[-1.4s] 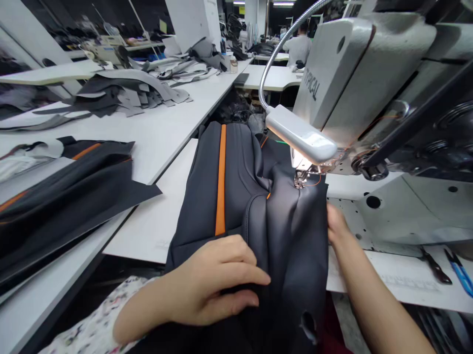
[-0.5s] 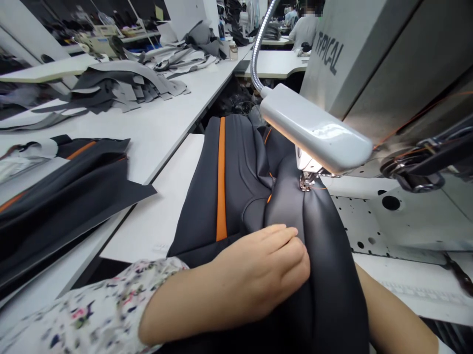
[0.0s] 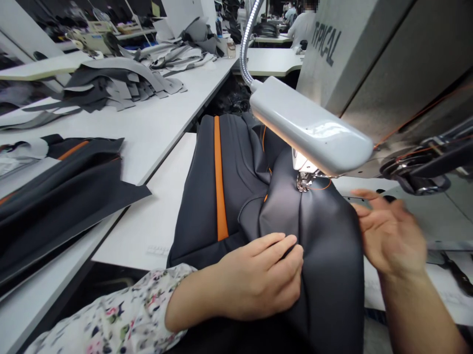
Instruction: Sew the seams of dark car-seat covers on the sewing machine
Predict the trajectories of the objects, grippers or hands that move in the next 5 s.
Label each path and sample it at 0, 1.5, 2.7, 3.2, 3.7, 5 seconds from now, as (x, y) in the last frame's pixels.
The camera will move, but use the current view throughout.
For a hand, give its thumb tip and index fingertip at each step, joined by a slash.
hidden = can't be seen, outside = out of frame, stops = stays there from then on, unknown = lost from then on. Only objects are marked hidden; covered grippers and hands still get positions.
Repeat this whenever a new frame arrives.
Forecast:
dark car-seat cover with orange stripe: (262, 226) (263, 214) (259, 215) (259, 214) (254, 215) (261, 217)
left hand: (293, 282)/(299, 270) (285, 230)/(298, 225) (281, 192)/(306, 203) (251, 291)/(287, 318) (280, 232)/(275, 240) (288, 220)/(290, 223)
right hand: (380, 195)/(350, 186) (328, 183)/(321, 175) unknown

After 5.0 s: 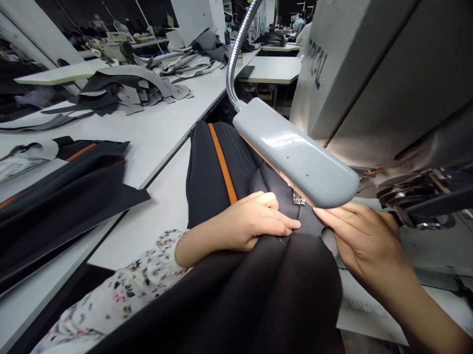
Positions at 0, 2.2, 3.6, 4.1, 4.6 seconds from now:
dark car-seat cover with orange stripe: (255, 231) (256, 216) (262, 214) (264, 218) (259, 212)
left hand: (283, 237)/(285, 239) (292, 317)/(291, 306) (288, 256)/(289, 262) (287, 237)/(293, 246) (286, 237)/(299, 242)
right hand: (341, 226)/(315, 211) (317, 193)/(311, 210) unknown

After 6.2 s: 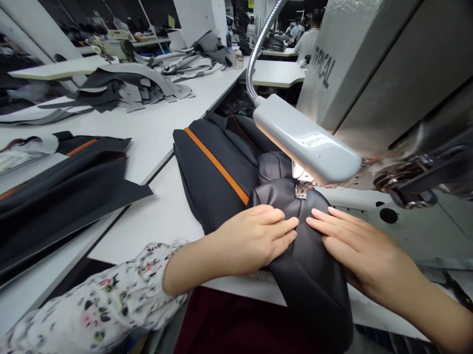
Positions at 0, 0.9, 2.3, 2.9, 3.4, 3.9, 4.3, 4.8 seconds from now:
dark car-seat cover with orange stripe: (262, 205) (262, 197) (253, 191) (253, 194) (254, 187) (251, 208) (234, 265) (231, 257)
left hand: (288, 242)/(297, 235) (284, 210)/(299, 213) (285, 224)/(290, 224) (297, 220)/(292, 220) (301, 215)/(295, 225) (320, 233)/(298, 226) (279, 227)/(301, 220) (278, 210)/(297, 217)
right hand: (343, 247)/(324, 251) (335, 227)/(319, 216) (330, 252)/(303, 238) (337, 226)/(313, 229) (316, 273)/(291, 268) unknown

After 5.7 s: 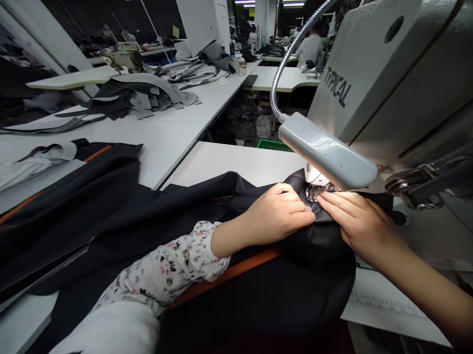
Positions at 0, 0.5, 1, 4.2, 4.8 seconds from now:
dark car-seat cover with orange stripe: (244, 261) (230, 265) (233, 268) (257, 256) (255, 258)
left hand: (310, 217)/(309, 220) (308, 219)/(314, 216) (314, 219)/(320, 211) (320, 242)/(320, 222) (324, 265)/(315, 221)
right hand: (341, 211)/(319, 199) (339, 203)/(316, 197) (347, 230)/(331, 217) (361, 230)/(337, 223) (361, 231)/(341, 216)

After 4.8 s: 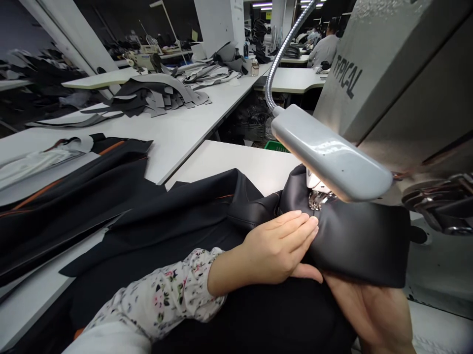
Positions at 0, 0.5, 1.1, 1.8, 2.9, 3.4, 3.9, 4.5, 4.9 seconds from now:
dark car-seat cover with orange stripe: (248, 265) (246, 261) (240, 259) (232, 259) (221, 264) (220, 258) (261, 216) (310, 241) (306, 233)
left hand: (324, 283)/(317, 232) (307, 248)/(318, 236) (320, 238)/(331, 228) (324, 250)/(319, 236) outside/(228, 319) unknown
right hand: (371, 248)/(347, 229) (326, 308)/(322, 281) (360, 237)/(327, 215) (356, 223)/(327, 203) (347, 218)/(326, 198) (352, 226)/(330, 200) (346, 259)/(318, 243) (292, 246)/(298, 246) (336, 227)/(329, 214)

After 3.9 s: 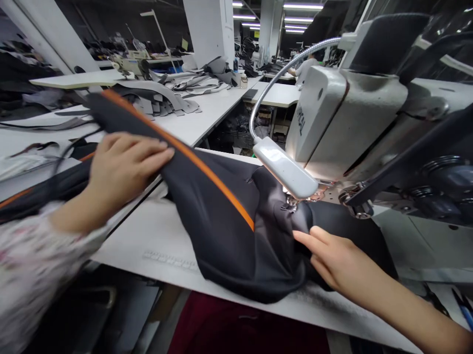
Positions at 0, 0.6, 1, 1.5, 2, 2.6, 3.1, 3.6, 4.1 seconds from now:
dark car-seat cover with orange stripe: (248, 216) (289, 237) (285, 229) (294, 246) stops
left hand: (171, 150)/(184, 140) (263, 237)/(262, 237) (273, 203)/(285, 194) (281, 234)/(293, 226) (285, 230)/(294, 227) (283, 231)/(292, 228) (283, 233)/(292, 231) (281, 227)/(285, 231) (293, 225)/(314, 224)
right hand: (314, 247)/(294, 237) (274, 242)/(279, 242) (307, 223)/(302, 214) (308, 223)/(298, 219) (308, 224)/(302, 220) (315, 220)/(299, 214) stops

